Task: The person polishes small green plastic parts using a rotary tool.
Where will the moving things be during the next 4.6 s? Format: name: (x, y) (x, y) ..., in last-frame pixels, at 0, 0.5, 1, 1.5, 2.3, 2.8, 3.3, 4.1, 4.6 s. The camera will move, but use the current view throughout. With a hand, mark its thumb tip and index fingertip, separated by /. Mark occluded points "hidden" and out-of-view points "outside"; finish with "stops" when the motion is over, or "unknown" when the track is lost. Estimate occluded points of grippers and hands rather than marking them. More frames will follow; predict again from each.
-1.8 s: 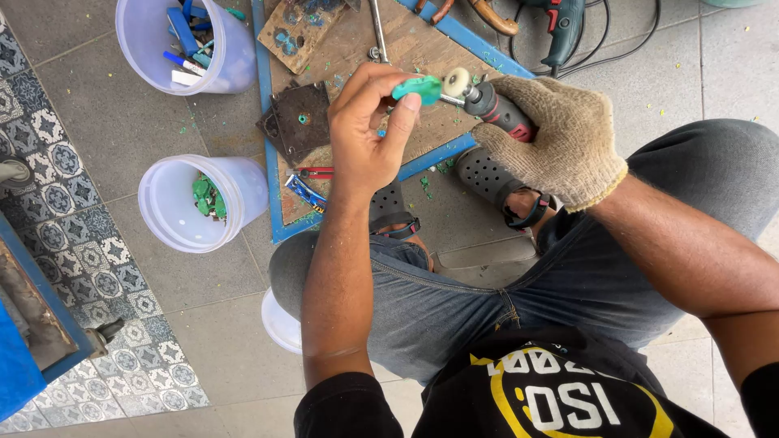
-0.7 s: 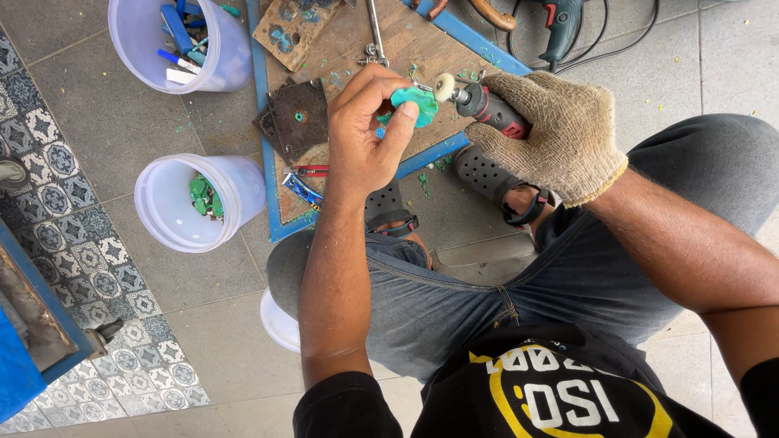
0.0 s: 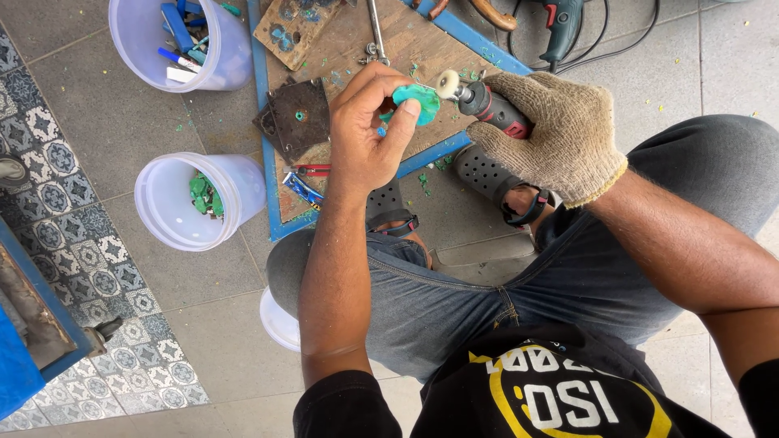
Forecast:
green plastic piece: (417, 102) (421, 102) (409, 79) (367, 80) (415, 88) (409, 83) (381, 78) (401, 68) (415, 68)
left hand: (415, 99)/(418, 91) (417, 102)/(419, 93) (404, 85)/(401, 53) (357, 82)/(366, 48) (406, 86)/(414, 60) (400, 84)/(408, 57) (361, 82)/(370, 61) (407, 81)/(391, 28) (421, 86)/(413, 39)
right hand: (470, 136)/(486, 77) (474, 135)/(488, 78) (478, 129)/(492, 76) (477, 137)/(492, 84) (467, 152)/(475, 100) (467, 151)/(478, 97) (472, 147)/(483, 95) (472, 139)/(486, 91) (469, 139)/(486, 92)

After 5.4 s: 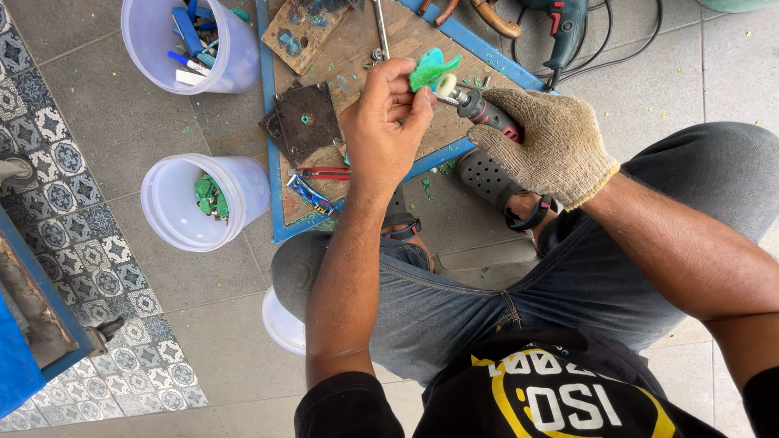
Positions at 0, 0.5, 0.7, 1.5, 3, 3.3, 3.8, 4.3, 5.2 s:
left hand: (425, 91)/(411, 62) (431, 96)/(421, 78) (435, 100)/(424, 80) (433, 100)/(422, 82) stops
right hand: (472, 141)/(488, 95) (466, 145)/(480, 102) (467, 138)/(480, 90) (469, 139)/(486, 93) (465, 148)/(479, 101) (464, 151)/(476, 107) (468, 144)/(482, 99) stops

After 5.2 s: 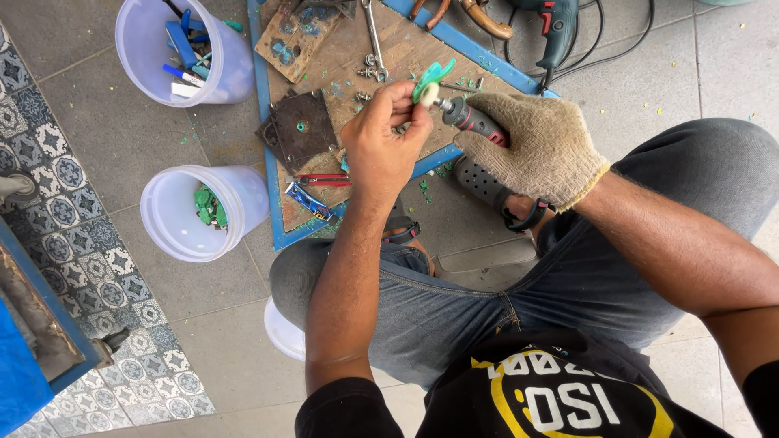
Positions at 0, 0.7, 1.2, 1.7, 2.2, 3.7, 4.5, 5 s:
green plastic piece: (431, 78) (420, 83) (424, 84) (428, 85) (425, 85) (422, 84) (421, 84) (413, 90)
left hand: (423, 104)/(412, 87) (416, 99)/(407, 62) (423, 104)/(411, 76) (426, 106)/(417, 79) (423, 104)/(416, 81) (419, 103)/(411, 82) stops

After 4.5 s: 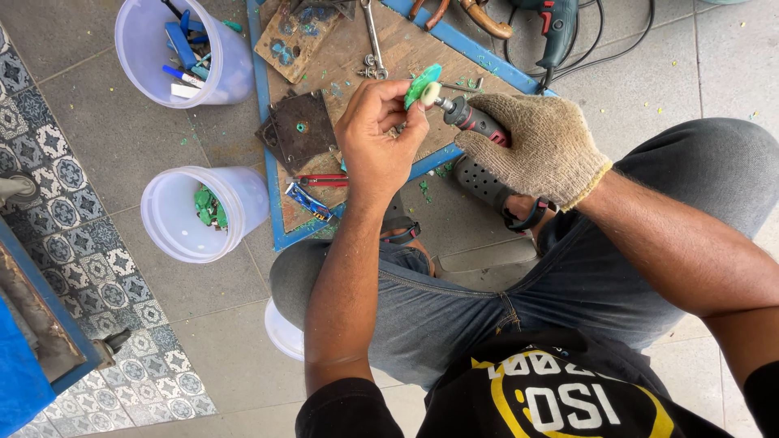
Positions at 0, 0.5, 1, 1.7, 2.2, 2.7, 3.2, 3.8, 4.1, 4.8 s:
red and grey rotary tool: (480, 123) (482, 119) (479, 121) (478, 121) (482, 119) (482, 118) (500, 148) (485, 148) (490, 142) (488, 137)
right hand: (459, 146)/(470, 103) (461, 145)/(473, 101) (460, 145)/(470, 103) (461, 143)/(468, 98) (464, 143)/(474, 98) (463, 142)/(474, 98) (476, 120)/(482, 127) (461, 156)/(469, 125) (465, 142)/(471, 119) (464, 142)/(472, 116)

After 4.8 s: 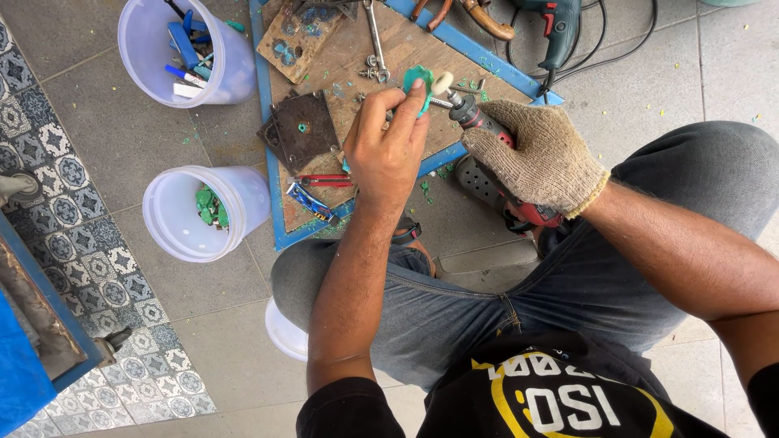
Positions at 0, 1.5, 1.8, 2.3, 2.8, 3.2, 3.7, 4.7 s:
green plastic piece: (419, 85) (422, 86) (421, 87) (423, 93) (407, 98) (408, 101) (403, 105) (403, 98)
red and grey rotary tool: (491, 139) (495, 131) (497, 130) (496, 126) (493, 121) (490, 122) (487, 123) (478, 127)
left hand: (424, 104)/(423, 83) (424, 106)/(421, 88) (424, 105)/(420, 89) (429, 101)/(420, 84) (407, 100)/(411, 72) (410, 103)/(414, 75) (405, 105)/(409, 77) (404, 101)/(406, 73)
right hand: (467, 143)/(475, 117) (467, 139)/(478, 107) (472, 136)/(480, 104) (471, 138)/(483, 102) (474, 149)/(480, 98) (470, 149)/(479, 101) (469, 150)/(476, 104) (461, 152)/(472, 107)

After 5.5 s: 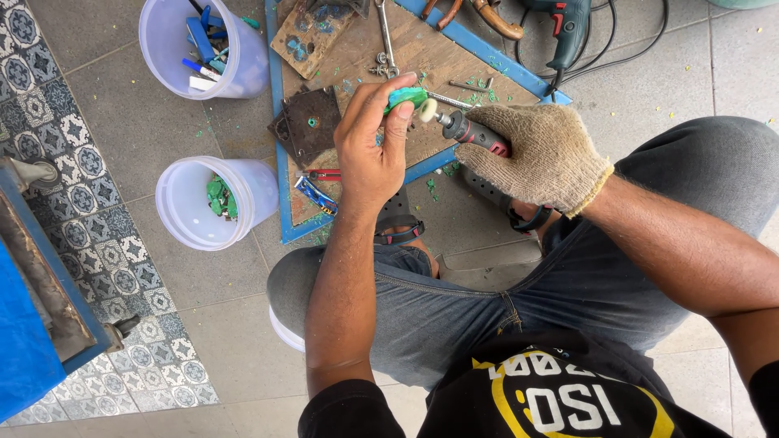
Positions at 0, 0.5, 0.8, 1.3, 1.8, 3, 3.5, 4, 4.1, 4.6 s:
left hand: (408, 102)/(410, 76) (410, 102)/(412, 76) (410, 103)/(412, 77) (415, 105)/(415, 79) (412, 102)/(414, 83) (416, 104)/(416, 90) (417, 105)/(417, 91) (413, 109)/(408, 86) (413, 107)/(408, 86) (417, 109)/(413, 89)

